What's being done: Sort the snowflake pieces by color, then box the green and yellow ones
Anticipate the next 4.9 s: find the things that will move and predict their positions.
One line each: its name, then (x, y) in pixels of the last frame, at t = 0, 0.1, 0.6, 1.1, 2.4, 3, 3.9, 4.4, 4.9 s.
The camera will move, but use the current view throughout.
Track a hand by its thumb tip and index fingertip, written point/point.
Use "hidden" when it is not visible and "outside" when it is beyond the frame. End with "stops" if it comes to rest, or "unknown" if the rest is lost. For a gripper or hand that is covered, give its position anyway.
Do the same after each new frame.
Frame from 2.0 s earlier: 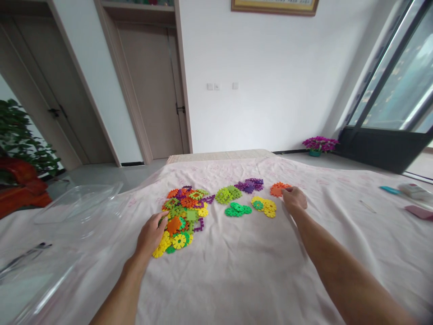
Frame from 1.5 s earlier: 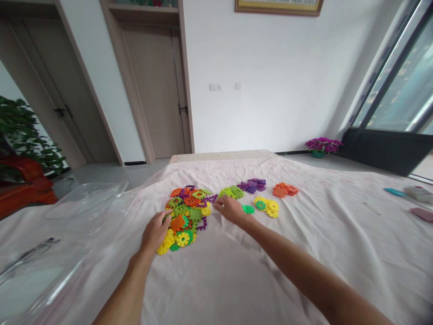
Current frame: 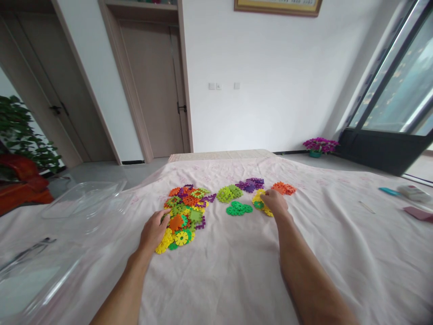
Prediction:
green snowflake piece: (258, 205) (258, 205) (257, 206) (258, 205) (247, 209) hidden hidden hidden hidden
lime green square piece: (195, 217) (195, 217) (195, 217) (195, 217) (202, 205) (227, 193) hidden hidden hidden
right hand: (263, 197)/(264, 198) (264, 196)/(265, 196) (256, 207)/(259, 202) (257, 207)/(259, 203) (210, 202)/(209, 208) (226, 199)/(232, 184) (221, 190)/(225, 176) (248, 188)/(241, 184) (239, 183)/(232, 179)

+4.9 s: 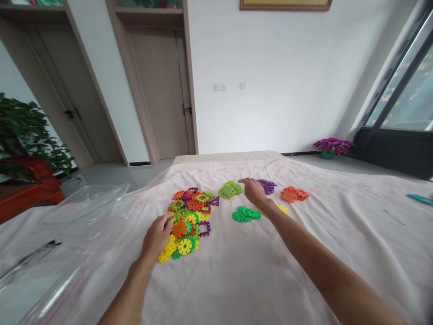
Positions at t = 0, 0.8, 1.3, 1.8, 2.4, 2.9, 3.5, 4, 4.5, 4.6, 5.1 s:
lime green frame piece: (203, 198) (205, 200) (212, 195) (231, 189) hidden hidden hidden hidden hidden hidden hidden
purple triangle piece: (215, 201) (215, 201) (215, 201) (215, 201) (213, 210) (241, 192) hidden hidden hidden hidden hidden
lime green frame piece: hidden (199, 204) (199, 204) (199, 204) (199, 204) (199, 204) (199, 204) (200, 204) (227, 187) (231, 186) hidden
right hand: (246, 187)/(238, 182) (210, 207)/(207, 199) (217, 195)/(214, 193) (233, 190)/(235, 183) (216, 209)/(218, 207) (247, 191)/(245, 193) (240, 188)/(235, 185) (206, 212)/(198, 208) (227, 191)/(226, 189) (233, 189)/(232, 186) (215, 202)/(209, 197)

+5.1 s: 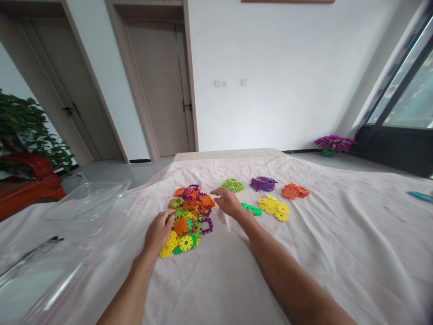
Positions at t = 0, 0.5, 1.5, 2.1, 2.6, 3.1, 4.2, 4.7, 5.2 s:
orange square piece: (206, 200) (205, 202) (292, 189) hidden hidden hidden hidden hidden hidden
right hand: (217, 199)/(210, 193) (208, 203)/(205, 203) (301, 186)/(300, 184) (253, 185)/(249, 180) (215, 213)/(211, 209) (217, 208)/(217, 209) unknown

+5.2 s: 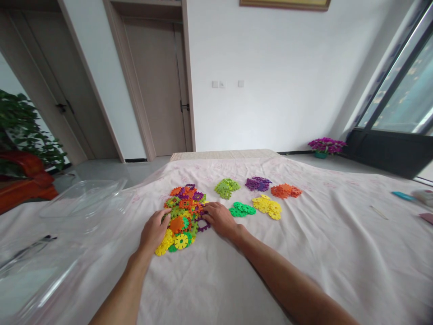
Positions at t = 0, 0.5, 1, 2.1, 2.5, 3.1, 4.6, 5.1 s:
small purple frame piece: (202, 214) (215, 201) (250, 184) hidden hidden hidden hidden hidden
purple square frame piece: (203, 224) (203, 224) (203, 224) (203, 223) (212, 214) (247, 188) hidden hidden
orange square frame piece: hidden (203, 208) (203, 208) (203, 208) (203, 208) (203, 208) hidden (263, 182)
right hand: (202, 217)/(201, 213) (216, 207)/(213, 208) (250, 187)/(250, 184) (204, 232)/(200, 220) (214, 209)/(210, 210) (248, 188)/(249, 187) unknown

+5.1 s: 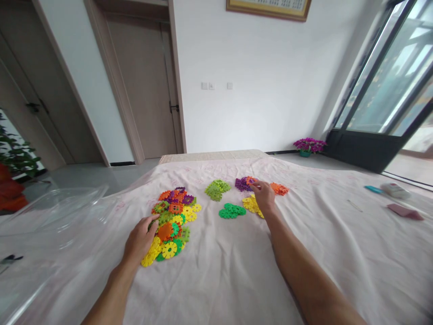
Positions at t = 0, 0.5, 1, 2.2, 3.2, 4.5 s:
orange square frame piece: (252, 182) (270, 189) hidden hidden hidden hidden
yellow snowflake piece: (196, 208) (196, 208) (196, 208) (192, 209) (250, 194) hidden
right hand: (252, 185)/(252, 184) (276, 193)/(276, 186) (239, 190)/(234, 187) (192, 215)/(195, 210) (249, 193)/(249, 189) (193, 225)/(194, 218)

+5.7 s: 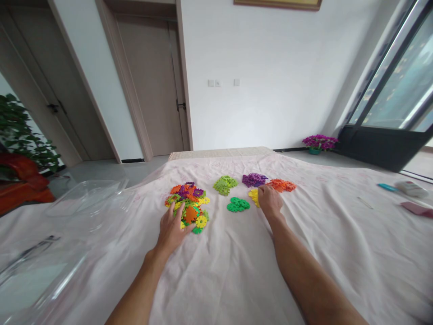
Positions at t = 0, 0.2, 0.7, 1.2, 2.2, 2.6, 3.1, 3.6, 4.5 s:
yellow snowflake piece: (201, 221) (202, 223) (203, 223) (223, 199) hidden hidden hidden hidden hidden
green snowflake piece: hidden (197, 228) (197, 228) (197, 228) (199, 228) (199, 228) (207, 215) (232, 202) hidden
left hand: (191, 223)/(183, 204) (188, 215)/(182, 202) (173, 211)/(173, 202) (162, 211)/(164, 207) stops
right hand: (260, 189)/(258, 189) (244, 190)/(242, 190) (203, 233)/(201, 220) (225, 198)/(224, 199) (201, 228)/(198, 221) (199, 233)/(197, 225) (209, 214)/(207, 213) (230, 202)/(229, 203) (199, 218)/(199, 208)

